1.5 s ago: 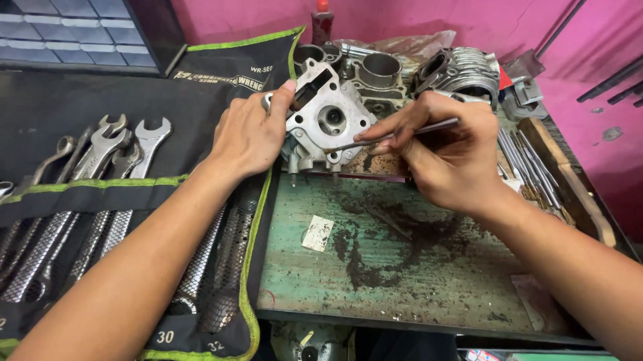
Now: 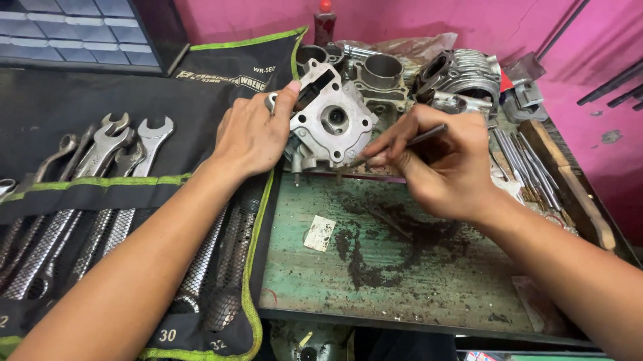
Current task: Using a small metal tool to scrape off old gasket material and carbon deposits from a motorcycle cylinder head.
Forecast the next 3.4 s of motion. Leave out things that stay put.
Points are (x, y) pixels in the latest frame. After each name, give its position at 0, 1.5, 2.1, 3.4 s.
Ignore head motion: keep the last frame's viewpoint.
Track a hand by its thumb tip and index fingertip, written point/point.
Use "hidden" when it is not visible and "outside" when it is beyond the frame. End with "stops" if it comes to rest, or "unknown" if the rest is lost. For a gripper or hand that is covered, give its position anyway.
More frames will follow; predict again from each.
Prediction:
thin metal scraper: (392, 148) (383, 140) (375, 139) (386, 137)
left hand: (293, 82)/(284, 130) (309, 90)/(295, 91) stops
right hand: (385, 147)/(389, 161) (372, 138)/(380, 147) (362, 140)/(357, 146) (361, 143)/(363, 146)

